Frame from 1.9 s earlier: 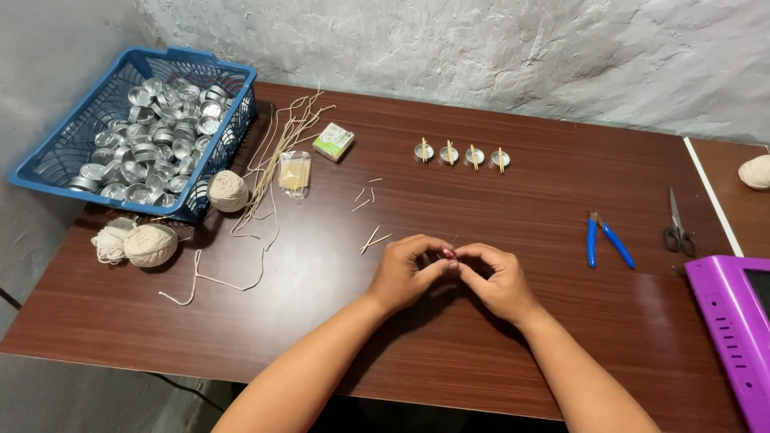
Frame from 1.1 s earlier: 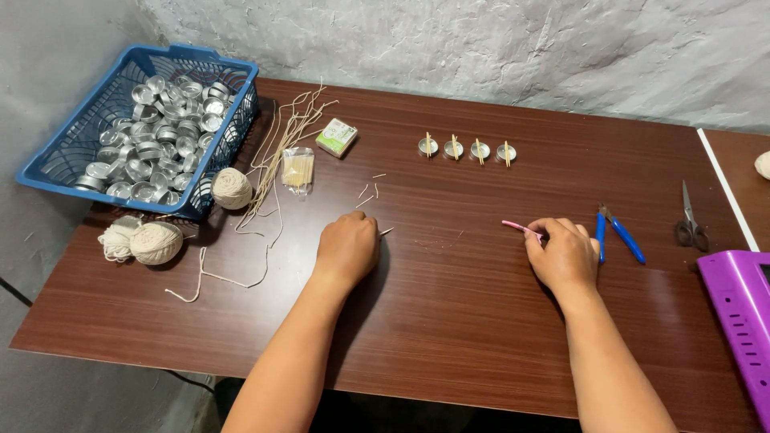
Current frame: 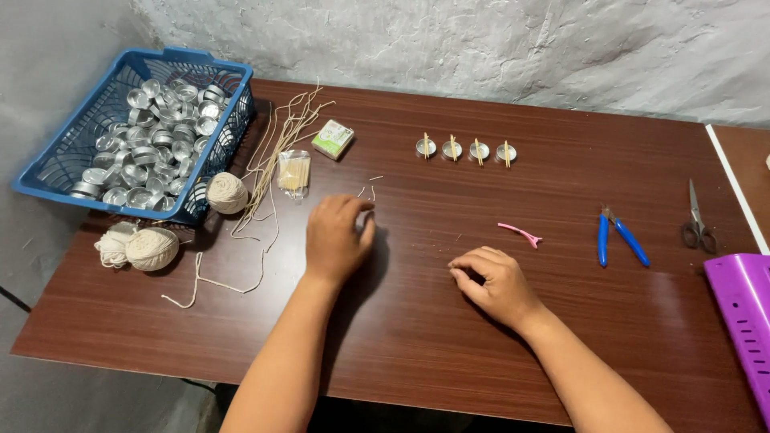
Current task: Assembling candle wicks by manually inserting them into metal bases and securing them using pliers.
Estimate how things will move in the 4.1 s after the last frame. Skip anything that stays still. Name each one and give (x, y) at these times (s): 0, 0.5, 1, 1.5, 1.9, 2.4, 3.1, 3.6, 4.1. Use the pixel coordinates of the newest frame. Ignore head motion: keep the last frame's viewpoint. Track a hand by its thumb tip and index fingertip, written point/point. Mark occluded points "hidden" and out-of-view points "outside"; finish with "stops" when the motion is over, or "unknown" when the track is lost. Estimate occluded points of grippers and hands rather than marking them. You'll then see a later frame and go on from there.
pair of wooden toothpicks: (454, 268) (456, 267) (467, 256) (458, 267) (460, 268) (461, 267) (459, 269) (456, 264) (454, 261)
short piece of white wick: (363, 205) (365, 204) (451, 245) (451, 260) (451, 254) (449, 257) (446, 257) (455, 264) (455, 265)
left hand: (369, 218)/(370, 210) (351, 210)/(350, 213) (439, 255)/(446, 247) (447, 261)/(451, 256) (446, 255)/(450, 252) (445, 254)/(451, 252) (446, 255)/(449, 253) (453, 263)/(454, 259) (456, 270)/(455, 266)
right hand: (454, 270)/(450, 267) (458, 264)/(457, 264) (466, 258)/(459, 253) (459, 266)/(452, 264) (465, 264)/(458, 260) stops

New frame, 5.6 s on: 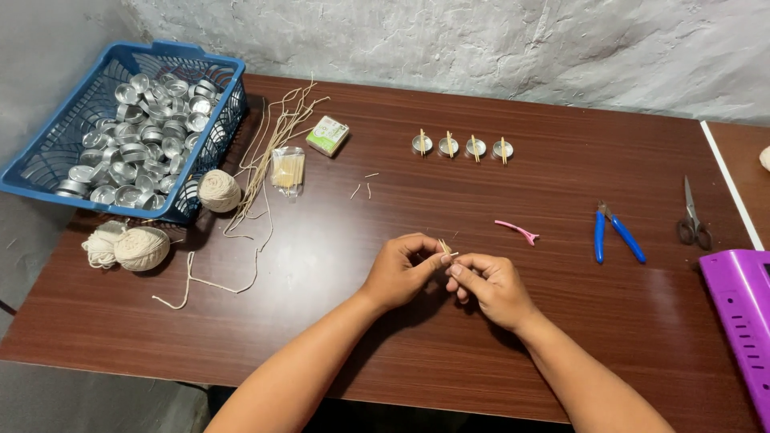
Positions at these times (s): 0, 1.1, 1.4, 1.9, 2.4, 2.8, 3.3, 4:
pair of wooden toothpicks: (446, 251) (418, 222) (420, 222) (445, 243) (457, 257) (457, 251) (458, 251) (453, 243)
short piece of white wick: (451, 255) (415, 220) (418, 222) (442, 244) (454, 257) (455, 251) (456, 253) (453, 248)
left hand: (451, 257)/(447, 255) (426, 229)/(432, 240) (420, 230)/(429, 241) (441, 247)/(445, 259) (454, 266)/(458, 273) (450, 259)/(449, 251) (453, 256)/(460, 241) (445, 250)/(453, 236)
right hand: (451, 267)/(446, 275) (466, 248)/(460, 235) (468, 245)/(470, 241) (480, 244)/(474, 243) (462, 254)/(453, 257) (462, 252)/(452, 253) (457, 253)/(448, 253) (457, 256)/(453, 250)

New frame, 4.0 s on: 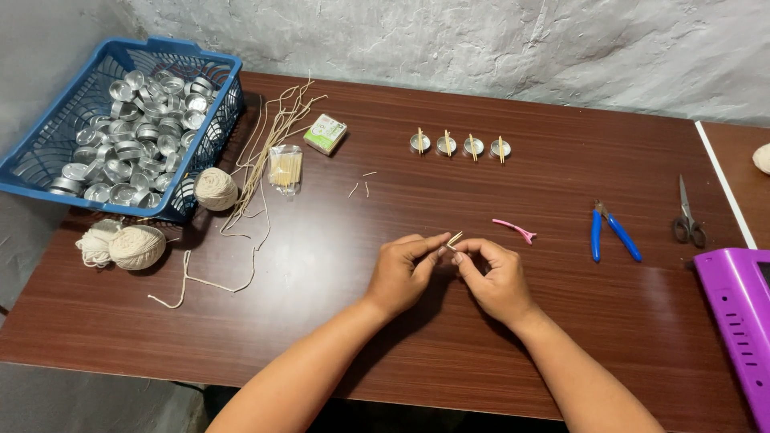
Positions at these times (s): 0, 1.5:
left hand: (442, 249)/(451, 235) (443, 256)/(452, 251)

